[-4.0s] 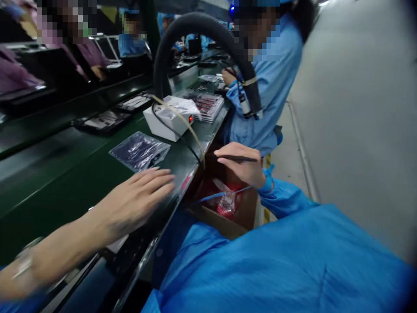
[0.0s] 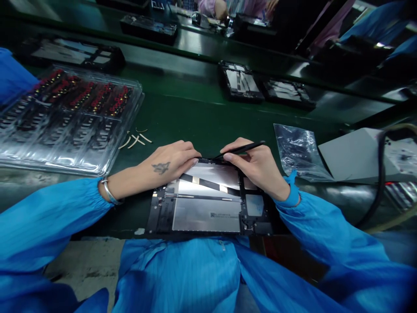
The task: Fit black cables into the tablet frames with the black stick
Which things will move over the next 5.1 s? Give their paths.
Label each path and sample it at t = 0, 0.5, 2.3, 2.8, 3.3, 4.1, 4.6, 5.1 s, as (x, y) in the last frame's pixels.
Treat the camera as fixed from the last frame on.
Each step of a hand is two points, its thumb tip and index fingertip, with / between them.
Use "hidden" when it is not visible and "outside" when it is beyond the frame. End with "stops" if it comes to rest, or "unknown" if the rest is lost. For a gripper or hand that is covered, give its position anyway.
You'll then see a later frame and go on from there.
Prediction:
black stick tool: (240, 150) (239, 149) hidden hidden (223, 165) (252, 138) (258, 134) (258, 135)
black tablet frame with silver plate: (241, 82) (241, 82) (241, 82) (241, 82) (241, 82) (192, 68) (208, 34) (232, 123)
left hand: (196, 160)/(200, 159) (196, 160)/(199, 159) (33, 70)/(47, 72) (52, 93)/(55, 91) (182, 120)/(189, 118) (193, 75)/(192, 67) (189, 5)/(184, 14) (224, 71)/(224, 72)

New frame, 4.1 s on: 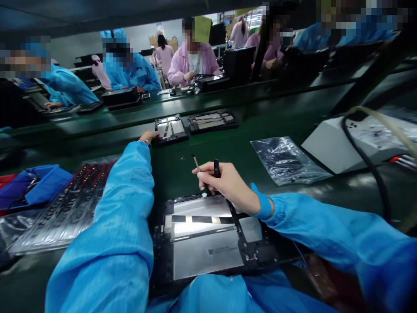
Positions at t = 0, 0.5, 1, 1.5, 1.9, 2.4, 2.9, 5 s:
black stick tool: (216, 170) (219, 166) (219, 167) (218, 170) (218, 175) (215, 179) (219, 173) (220, 204)
black tablet frame with silver plate: (171, 130) (169, 115) (200, 162) stops
black flex cable: (201, 178) (202, 178) (202, 180) (201, 179) (197, 182) (201, 197) (193, 175) (188, 232)
pale adhesive backing strip: (195, 162) (195, 161) (196, 162) (189, 167) (184, 170) (144, 195) hidden hidden
left hand: (174, 133)/(173, 128) (156, 105)/(157, 106) (187, 129)/(191, 127) (192, 174)/(194, 175) (169, 171)/(171, 175) (143, 187)/(152, 179) (199, 187)/(192, 197) (121, 303)/(137, 280)
right hand: (196, 173)/(198, 181) (197, 171)/(197, 178) (197, 172)/(195, 174) (197, 176)/(197, 181) (195, 181)/(196, 185) (191, 188)/(193, 190) (195, 179)/(193, 174) (194, 207)/(194, 210)

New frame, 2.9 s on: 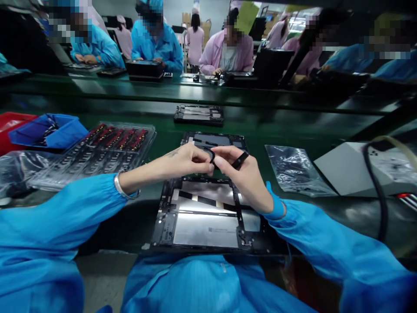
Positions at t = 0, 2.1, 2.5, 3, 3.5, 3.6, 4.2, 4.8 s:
black stick tool: (239, 161) (239, 186) (246, 174) (232, 176) (244, 181) stops
black flex cable: (212, 156) (199, 204) (208, 167) (200, 152) (218, 181) (217, 184) (220, 186) (221, 187)
left hand: (216, 169)/(205, 177) (126, 249)/(141, 235) (209, 179)/(195, 187) (211, 165)/(198, 182) (187, 177)/(192, 171) (187, 178)/(193, 171) (200, 189)/(207, 184) (197, 191)/(206, 189)
right hand: (214, 161)/(211, 156) (211, 184)/(210, 187) (216, 170)/(215, 176) (206, 174)/(205, 177) (225, 182)/(227, 187) (228, 185)/(231, 191) (232, 186)/(235, 193) (232, 186)/(235, 192)

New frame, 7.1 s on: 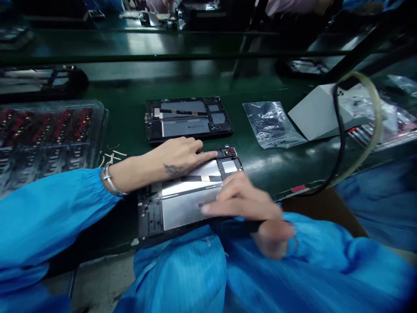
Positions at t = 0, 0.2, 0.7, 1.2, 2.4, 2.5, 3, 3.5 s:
black stick tool: (244, 226) (229, 235) (215, 211) (334, 203) (287, 154) (327, 169) (231, 196) (226, 190)
black tablet frame with silver plate: (192, 193) (195, 194) (189, 193) hidden (226, 137) hidden (207, 196) (206, 187)
black flex cable: (215, 157) (204, 157) (207, 152) hidden hidden hidden hidden (205, 156)
left hand: (199, 157)/(211, 153) (202, 149)/(195, 156) (198, 146)/(202, 143) (166, 103)/(181, 127) (182, 138)/(168, 151) (182, 138)/(172, 134) (136, 163)/(140, 163) (152, 188)/(144, 159)
right hand: (284, 226)/(202, 208) (230, 267)/(182, 225) (202, 235)/(181, 225) (280, 167)/(288, 156) (258, 142)/(253, 122) (261, 155)/(260, 129) (230, 213)/(206, 213) (222, 205)/(205, 199)

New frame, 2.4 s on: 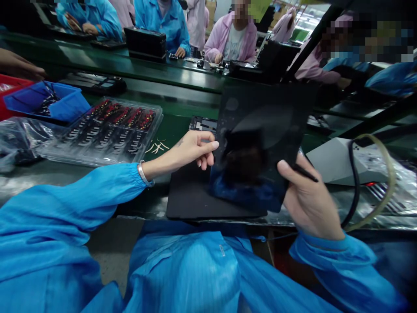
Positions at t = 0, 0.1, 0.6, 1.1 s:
black stick tool: (302, 171) (329, 175) (250, 198) (242, 197)
black tablet frame with silver plate: (261, 146) (295, 96) (232, 189) (229, 187)
left hand: (227, 142)/(210, 149) (227, 142)/(218, 139) (177, 155)/(177, 156) (188, 173)/(185, 153)
right hand: (281, 159)/(279, 145) (284, 162)/(287, 144) (245, 215)/(229, 202) (235, 213)/(224, 198)

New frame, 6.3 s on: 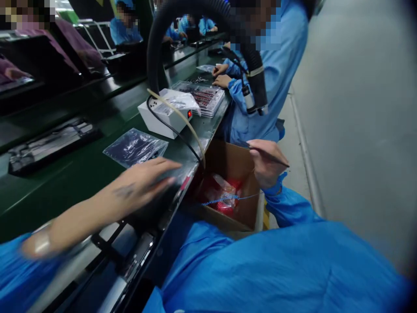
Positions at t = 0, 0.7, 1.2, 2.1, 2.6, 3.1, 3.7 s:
black stick tool: (270, 156) (267, 129) outside (21, 260) (20, 261) (11, 260) (25, 257)
left hand: (172, 181)/(182, 168) (161, 171)/(168, 153) (28, 296)/(55, 271) (30, 300)/(60, 276) stops
right hand: (250, 149)/(250, 145) (275, 125)/(273, 127) outside (0, 293)/(32, 273) outside/(30, 276) outside/(24, 272) (5, 291)/(36, 272)

